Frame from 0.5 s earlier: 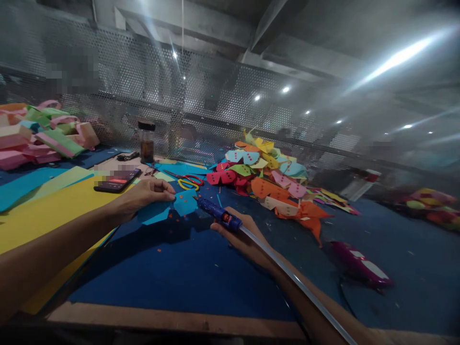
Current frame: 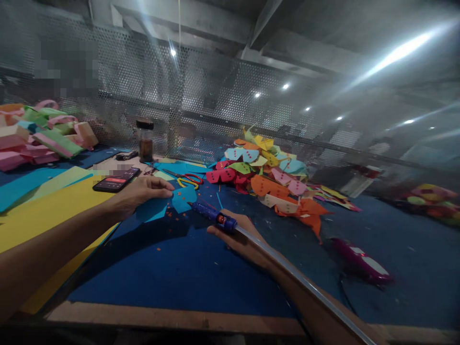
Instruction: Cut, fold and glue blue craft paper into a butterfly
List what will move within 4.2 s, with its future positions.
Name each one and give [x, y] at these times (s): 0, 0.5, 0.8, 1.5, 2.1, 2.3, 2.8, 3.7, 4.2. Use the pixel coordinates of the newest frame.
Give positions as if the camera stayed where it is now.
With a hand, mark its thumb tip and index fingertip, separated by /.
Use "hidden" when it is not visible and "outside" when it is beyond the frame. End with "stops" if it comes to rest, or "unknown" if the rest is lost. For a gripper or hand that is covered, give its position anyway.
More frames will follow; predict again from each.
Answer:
long translucent glue stick: [303, 281] [301, 281] [297, 282] [295, 282] [296, 283] [296, 283] [292, 283] stops

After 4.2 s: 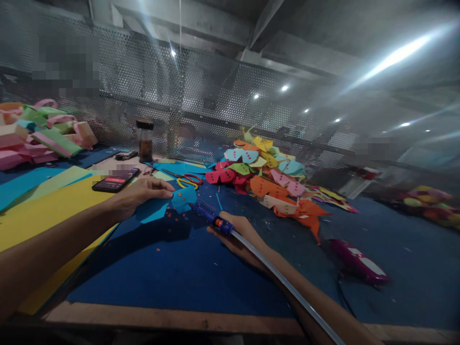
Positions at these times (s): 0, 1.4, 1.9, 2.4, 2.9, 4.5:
blue paper butterfly: [172, 203] [173, 203] [172, 202] [172, 201] [167, 193] [167, 193]
blue hot glue gun: [214, 219] [213, 220] [213, 219] [219, 215] [211, 225] [200, 227]
long translucent glue stick: [288, 285] [283, 286] [284, 286] [303, 280] [320, 264] [309, 243]
left hand: [177, 197]/[172, 192] [176, 196]/[172, 191] [176, 195]/[172, 191] [175, 194]/[171, 189] [173, 188]/[168, 184] [172, 186]/[167, 182]
right hand: [208, 230]/[223, 232] [206, 231]/[220, 232] [207, 229]/[221, 232] [209, 225]/[219, 233] [199, 243]/[208, 244] [191, 244]/[212, 247]

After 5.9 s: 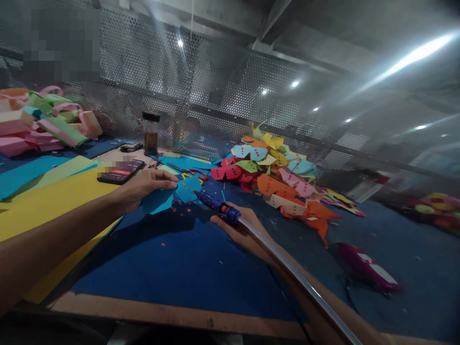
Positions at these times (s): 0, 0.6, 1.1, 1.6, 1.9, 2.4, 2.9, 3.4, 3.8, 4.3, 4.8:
blue paper butterfly: [176, 193] [176, 194] [176, 194] [176, 194] [176, 194] [176, 194] [179, 197] [187, 214] [194, 207] [204, 201] [196, 195]
blue hot glue gun: [220, 207] [219, 208] [216, 211] [217, 210] [216, 211] [216, 210] [231, 198] [234, 194] [242, 188] [254, 187] [227, 201]
long translucent glue stick: [300, 279] [292, 281] [291, 282] [290, 283] [289, 284] [289, 284] [309, 276] [320, 284] [327, 285] [333, 286] [314, 285]
left hand: [182, 187]/[176, 182] [181, 188]/[176, 182] [181, 187]/[176, 182] [181, 187]/[176, 182] [181, 188]/[177, 182] [181, 187]/[176, 182] [184, 190]/[179, 185] [194, 207]/[187, 201] [192, 203]/[185, 200] [188, 194]/[181, 194] [186, 190]/[180, 193]
right hand: [211, 218]/[225, 223] [211, 219]/[224, 222] [210, 221]/[223, 224] [211, 220]/[225, 225] [210, 221]/[222, 226] [211, 221]/[222, 225] [218, 206]/[224, 217] [212, 205]/[217, 208] [221, 201]/[225, 203] [230, 193]/[234, 195] [213, 212]/[217, 215]

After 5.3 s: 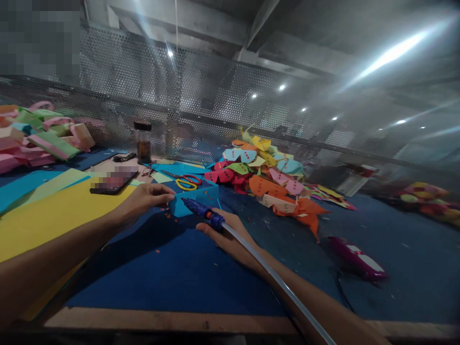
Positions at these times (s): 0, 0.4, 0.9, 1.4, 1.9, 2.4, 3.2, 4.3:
long translucent glue stick: [280, 282] [275, 283] [274, 284] [274, 284] [274, 284] [273, 285] stops

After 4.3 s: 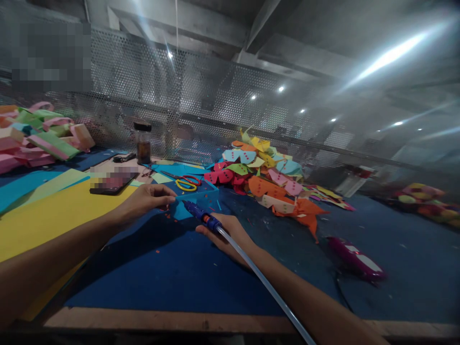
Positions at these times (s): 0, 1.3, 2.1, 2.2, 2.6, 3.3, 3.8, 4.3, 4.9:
long translucent glue stick: [270, 287] [273, 285] [273, 284] [273, 284] [273, 284] [272, 284] [273, 283] [274, 283] [279, 283]

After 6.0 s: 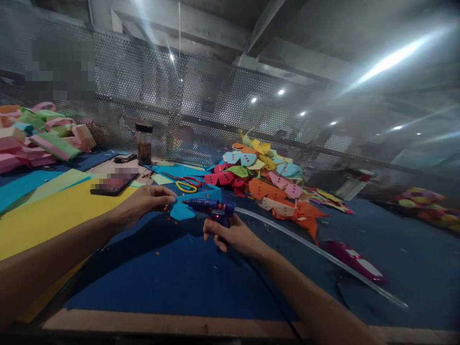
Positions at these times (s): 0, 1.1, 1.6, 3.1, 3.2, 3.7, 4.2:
blue paper butterfly: [191, 202] [189, 219] [210, 222] [215, 211] stops
blue hot glue gun: [216, 210] [228, 201] [231, 195] [205, 196] [206, 195] [207, 198] [208, 199]
long translucent glue stick: [321, 251] [306, 235] [320, 253] [279, 234] [277, 233] [274, 234] [272, 233]
left hand: [179, 202]/[175, 200] [179, 210]/[176, 209] [206, 221]/[206, 221] [209, 219]/[211, 224] [210, 219]/[211, 225] [213, 221]/[215, 226] [214, 222]/[213, 230]
right hand: [201, 221]/[206, 233] [213, 211]/[212, 224] [214, 202]/[205, 204] [240, 210]/[238, 212] [240, 211]/[239, 212] [243, 210]/[238, 213] [242, 209]/[240, 227]

